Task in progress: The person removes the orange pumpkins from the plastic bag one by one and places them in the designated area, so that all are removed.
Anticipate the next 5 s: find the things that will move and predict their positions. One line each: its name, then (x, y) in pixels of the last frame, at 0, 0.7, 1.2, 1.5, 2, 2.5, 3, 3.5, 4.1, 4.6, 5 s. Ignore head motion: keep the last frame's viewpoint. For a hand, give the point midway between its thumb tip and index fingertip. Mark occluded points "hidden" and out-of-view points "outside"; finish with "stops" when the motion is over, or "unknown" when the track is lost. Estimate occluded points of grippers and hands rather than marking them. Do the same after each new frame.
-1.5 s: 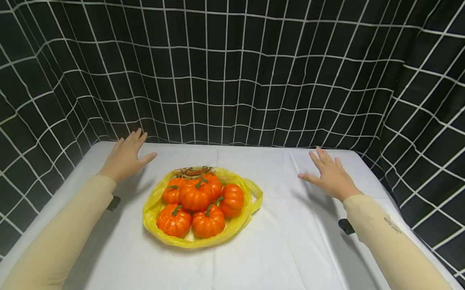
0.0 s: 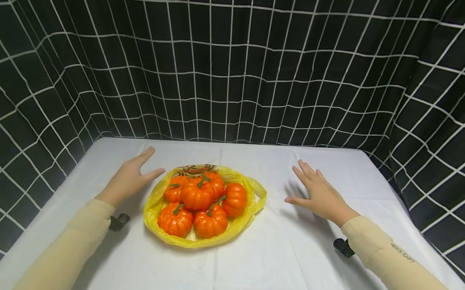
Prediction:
small orange pumpkin: (235, 200) (235, 200) (235, 200) (235, 200) (235, 200) (235, 200) (235, 200) (234, 200) (236, 198) (245, 189) (259, 185)
left hand: (176, 158) (182, 165) (184, 167) (184, 170) (182, 173) stops
right hand: (294, 179) (281, 186) (274, 189) (271, 191) (261, 192) (252, 193) (246, 194) (243, 194) (245, 192) (254, 185) (268, 181)

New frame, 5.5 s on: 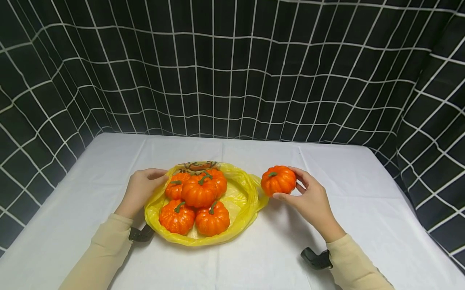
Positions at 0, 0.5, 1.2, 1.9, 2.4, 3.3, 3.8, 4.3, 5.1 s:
small orange pumpkin: (278, 182) (290, 181) (297, 187) (295, 189) stops
right hand: (286, 178) (298, 176) (305, 180) (302, 181) (304, 182) (305, 187) (304, 181) (279, 183) (252, 187)

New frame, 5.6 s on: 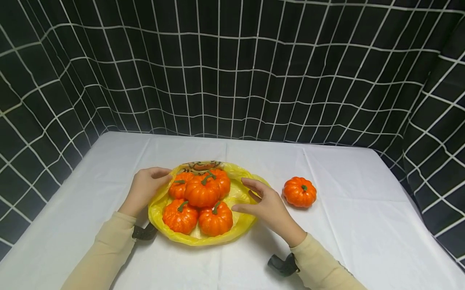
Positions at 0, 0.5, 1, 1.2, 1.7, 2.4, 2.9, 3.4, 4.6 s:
small orange pumpkin: (202, 191) (202, 191) (202, 191) (202, 191) (202, 190) (203, 189) (219, 186) (236, 185) (300, 178)
right hand: (247, 189) (240, 189) (228, 188) (224, 187) (218, 184) (218, 183) (234, 181) (249, 180) (309, 173)

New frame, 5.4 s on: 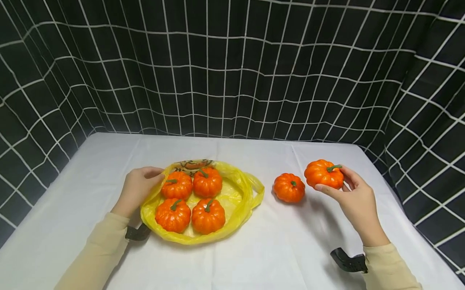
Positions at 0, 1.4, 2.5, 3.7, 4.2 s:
small orange pumpkin: (324, 176) (328, 189) stops
right hand: (331, 171) (333, 181) (335, 179) (244, 194) (227, 201)

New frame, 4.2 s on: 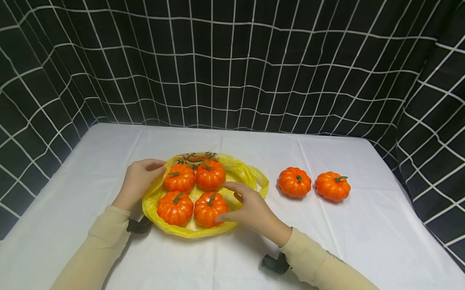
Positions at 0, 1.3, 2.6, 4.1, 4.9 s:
small orange pumpkin: (211, 210) (215, 204) (302, 191) (380, 181) (378, 184)
right hand: (230, 195) (227, 194) (308, 183) (385, 172) unknown

